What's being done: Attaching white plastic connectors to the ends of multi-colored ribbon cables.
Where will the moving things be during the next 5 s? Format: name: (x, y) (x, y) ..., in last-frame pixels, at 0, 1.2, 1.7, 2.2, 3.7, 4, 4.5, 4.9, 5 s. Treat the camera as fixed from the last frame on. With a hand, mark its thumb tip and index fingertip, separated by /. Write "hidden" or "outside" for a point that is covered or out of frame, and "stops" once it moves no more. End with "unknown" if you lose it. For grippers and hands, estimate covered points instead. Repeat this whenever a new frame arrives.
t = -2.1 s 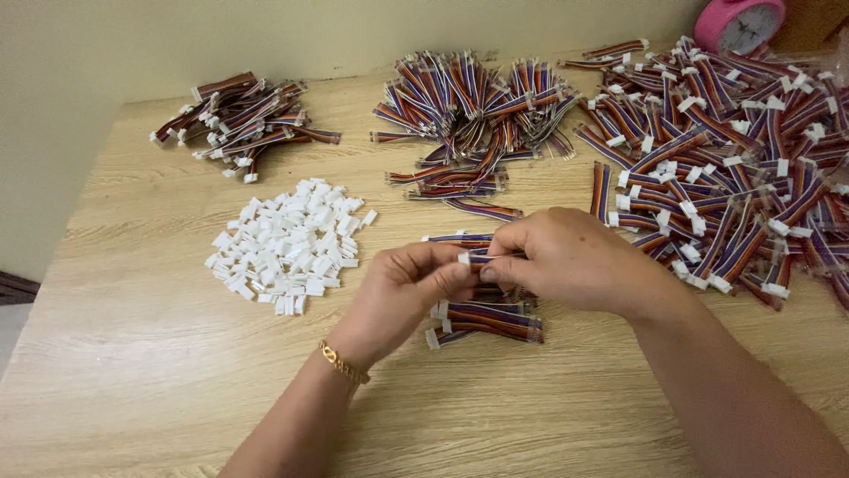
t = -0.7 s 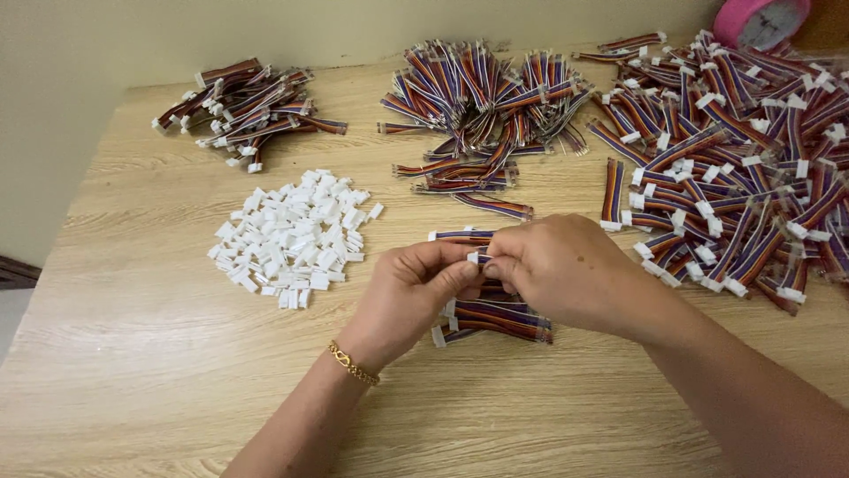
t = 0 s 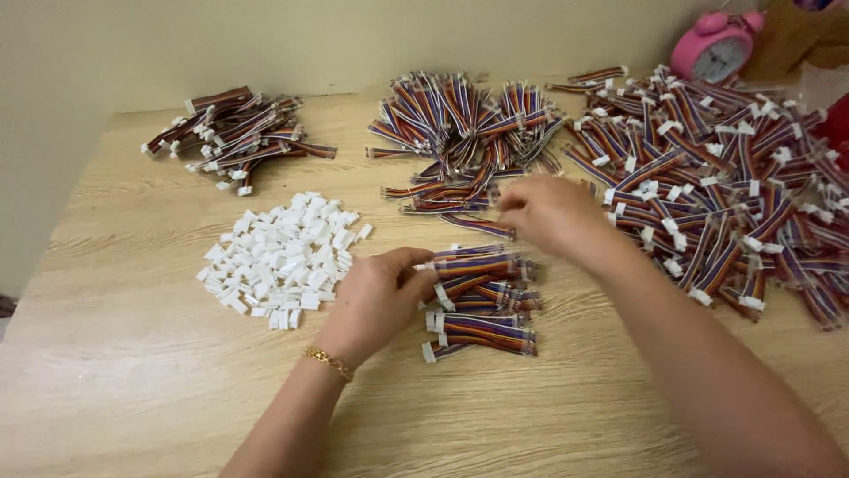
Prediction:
ribbon cable with white connector: (471, 264) hidden hidden (461, 300) stops
multi-colored ribbon cable: (478, 224) (415, 225) (422, 224) (434, 226) (430, 231) (440, 231) (426, 237) (436, 238) (437, 238)
left hand: (438, 279)/(434, 261) (453, 234)/(460, 246) (464, 251)/(469, 253) (432, 233)/(434, 249) (375, 218)/(382, 224) (396, 221)/(415, 229) (421, 232)/(431, 252) (394, 226)/(412, 224) (403, 228)/(421, 226)
right hand: (507, 227)/(508, 219) (462, 229)/(450, 211) (480, 234)/(470, 212) (478, 257)/(460, 209) (477, 256)/(469, 202) (480, 253)/(475, 201) (473, 264)/(466, 211) (478, 259)/(464, 227) (471, 261)/(460, 236)

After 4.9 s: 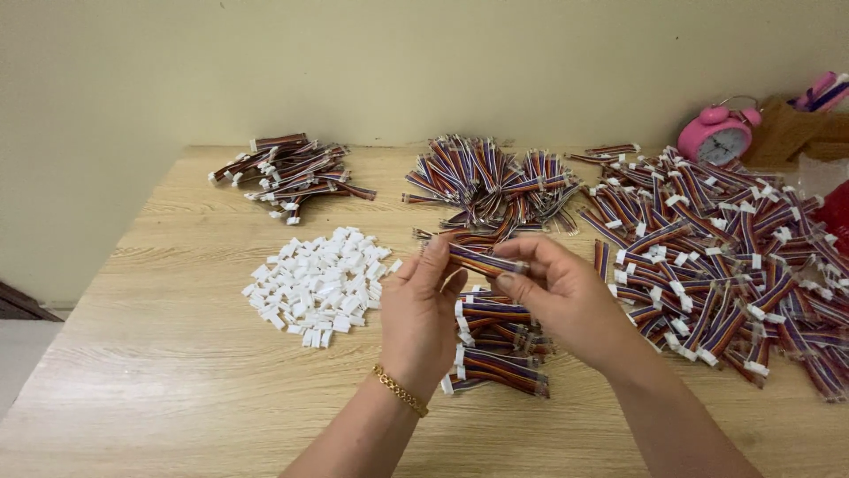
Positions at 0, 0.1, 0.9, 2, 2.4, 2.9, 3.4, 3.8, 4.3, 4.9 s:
multi-colored ribbon cable: (474, 259) (474, 259) (471, 258) (489, 273) (499, 276) (499, 275) (487, 263) stops
left hand: (439, 245)/(453, 246) (446, 248)/(460, 248) (480, 270)/(497, 262) (477, 270)/(491, 264) (490, 275)/(500, 264) (501, 273)/(507, 265) (481, 267)/(484, 260) (479, 265)/(479, 253) (476, 269)/(476, 261) (472, 269)/(477, 268)
right hand: (507, 282)/(496, 253) (502, 283)/(492, 261) (503, 278)/(490, 277) (498, 289)/(486, 279) (502, 286)/(499, 302) (495, 289)/(482, 286) (492, 275)/(477, 275) (487, 275)/(476, 278) (494, 275)/(483, 277) (487, 275)/(477, 282)

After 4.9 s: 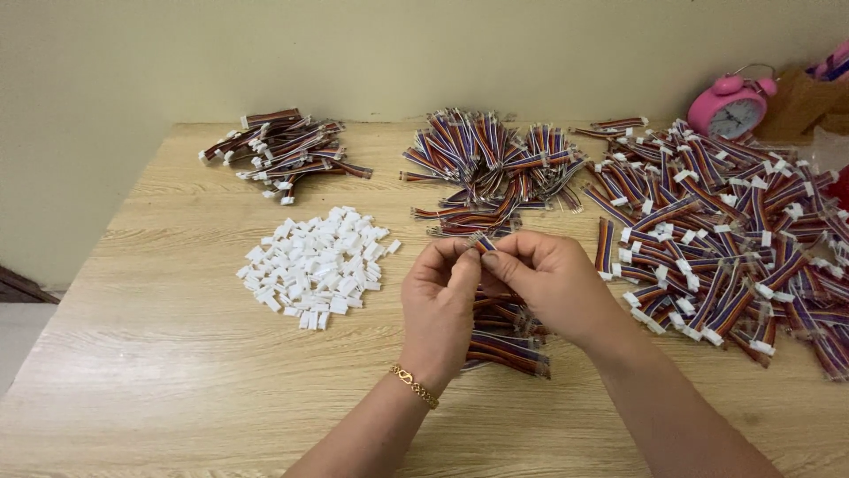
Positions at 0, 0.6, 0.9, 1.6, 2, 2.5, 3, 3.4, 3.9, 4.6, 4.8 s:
white plastic connector: (393, 247) (393, 247) (393, 247) (393, 247) (398, 240) (422, 244) (452, 249) (455, 249) (461, 250) stops
left hand: (475, 253)/(479, 252) (479, 251)/(487, 248) (463, 242)/(485, 246) (471, 246)/(479, 258) (402, 249)/(396, 237) (412, 239)/(409, 235) (439, 241)/(453, 247) (442, 240)/(456, 248) (444, 243)/(457, 250) (451, 243)/(462, 250) (453, 242)/(462, 248)
right hand: (490, 259)/(479, 266) (494, 265)/(485, 268) (494, 266)/(482, 267) (478, 265)/(471, 273) (485, 251)/(481, 262) (483, 253)/(482, 264) (492, 260)/(491, 271) (488, 265)/(489, 275) (491, 265)/(488, 273) (499, 260)/(499, 268) (501, 255)/(499, 271)

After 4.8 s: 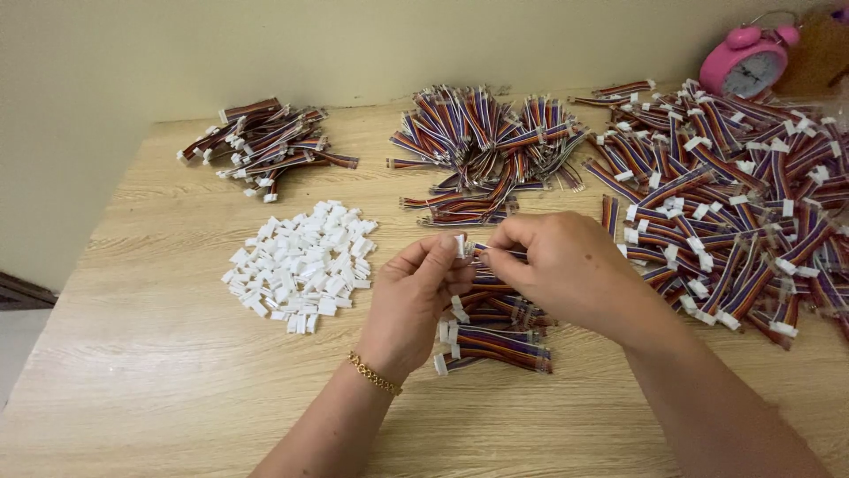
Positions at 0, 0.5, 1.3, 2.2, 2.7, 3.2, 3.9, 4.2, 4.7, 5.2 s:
left hand: (448, 241)/(458, 246) (450, 243)/(464, 251) (449, 244)/(466, 259) (455, 245)/(470, 260) (454, 246)/(469, 258) (454, 251)/(471, 252) (451, 252)/(469, 255) (457, 254)/(474, 252) stops

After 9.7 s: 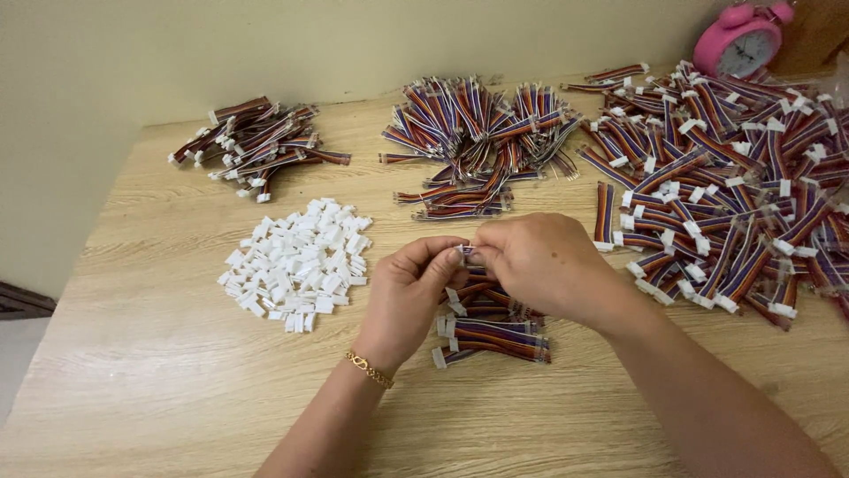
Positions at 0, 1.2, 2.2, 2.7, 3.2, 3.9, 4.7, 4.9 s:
white plastic connector: (462, 250) (440, 270) stops
multi-colored ribbon cable: (456, 214) (452, 216) (432, 228) (439, 214) stops
multi-colored ribbon cable: (531, 125) (531, 125) (531, 125) (515, 119) (510, 111) (513, 101) (383, 201) (347, 218)
left hand: (456, 255)/(466, 245) (436, 256)/(442, 247) (432, 264)/(438, 254) (415, 247)/(425, 233) (421, 244)/(426, 230) (419, 220)/(422, 203) (339, 211)/(342, 176) (358, 260)/(347, 219)
right hand: (485, 247)/(491, 274) (501, 224)/(497, 220) (477, 230)/(481, 224) (517, 162)/(508, 149) (521, 121)/(521, 106) (535, 92)/(535, 88) (476, 168)/(478, 132) (473, 179)/(474, 148)

